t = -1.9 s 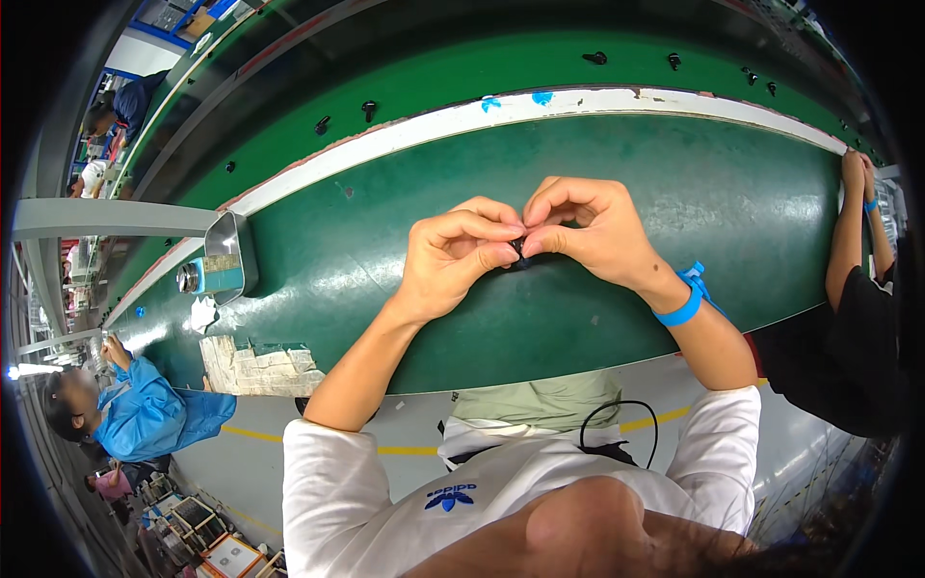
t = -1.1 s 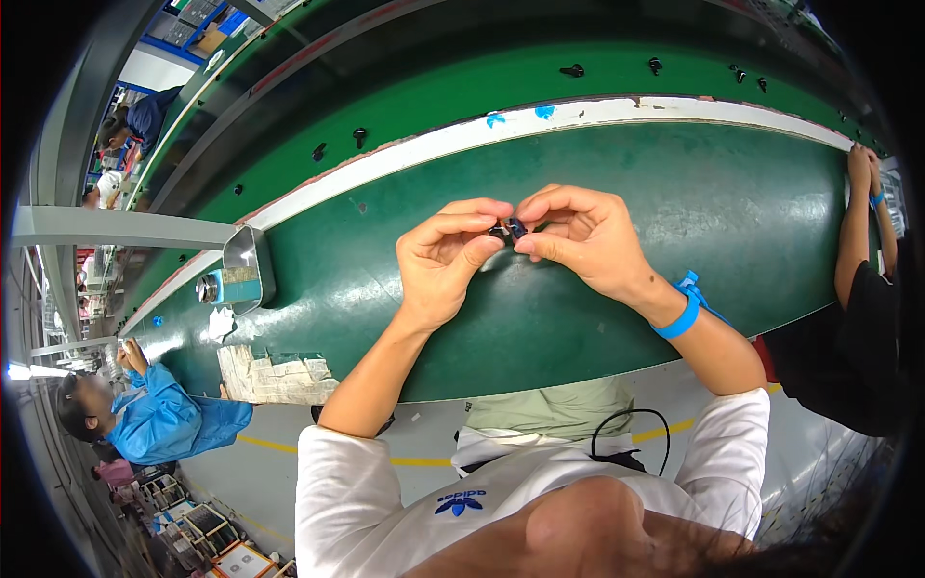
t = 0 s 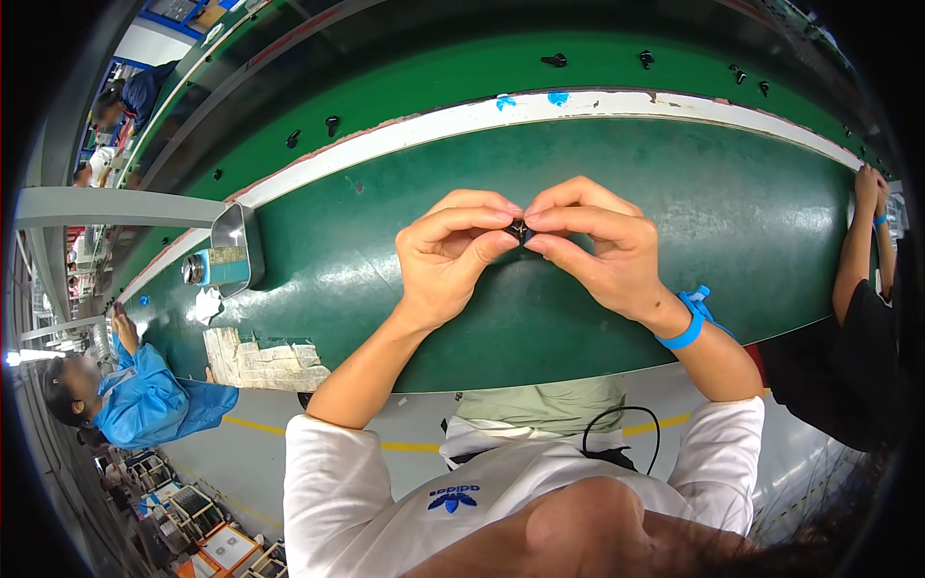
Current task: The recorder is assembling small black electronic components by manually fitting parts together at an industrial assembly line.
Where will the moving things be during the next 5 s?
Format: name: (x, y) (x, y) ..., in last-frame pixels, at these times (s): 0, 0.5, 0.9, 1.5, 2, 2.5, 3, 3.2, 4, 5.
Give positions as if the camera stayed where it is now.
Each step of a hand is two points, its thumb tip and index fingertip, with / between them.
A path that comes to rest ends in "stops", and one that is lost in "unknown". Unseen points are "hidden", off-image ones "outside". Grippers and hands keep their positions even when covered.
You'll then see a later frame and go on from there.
small black earbud: (519, 230) (527, 239) (520, 240) (514, 247) (517, 241) (439, 144) (327, 119) stops
small black earbud: (737, 74) (737, 74) (737, 74) (737, 74) (737, 74) (737, 74) (737, 74) (737, 74) (541, 119) (473, 237)
left hand: (508, 240)/(508, 220) (510, 246)/(512, 233) (517, 252)/(514, 238) (521, 262)/(520, 245) (520, 253)/(523, 240) (435, 150)/(428, 133) (429, 154)/(434, 157) (450, 166)/(435, 201) (497, 198)/(490, 173) (493, 212)/(503, 182)
right hand: (538, 245)/(534, 226) (538, 250)/(537, 233) (541, 250)/(537, 232) (545, 255)/(540, 241) (543, 250)/(541, 241) (530, 209)/(524, 196) (525, 209)/(519, 200) (540, 179)/(537, 171) (559, 119)/(563, 86) (537, 215)/(521, 172)

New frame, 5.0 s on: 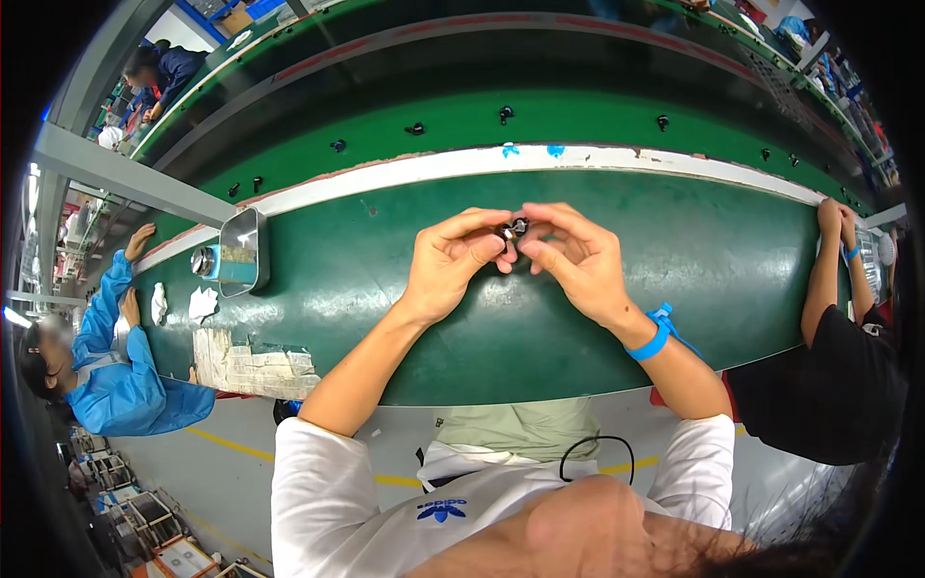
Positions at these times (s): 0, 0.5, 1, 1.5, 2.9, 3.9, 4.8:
small black earbud: (513, 230) (517, 247) (525, 267) (516, 246) (518, 261) stops
left hand: (495, 241)/(505, 217) (500, 255)/(508, 235) (506, 274)/(513, 266) (497, 256)/(507, 234) (511, 274)/(513, 255) (513, 279)/(515, 265) (509, 279)/(511, 268)
right hand: (532, 246)/(522, 209) (529, 258)/(523, 240) (529, 280)/(530, 252) (531, 265)/(528, 240) (530, 279)/(532, 256) (534, 278)/(536, 262) (531, 280)/(533, 267)

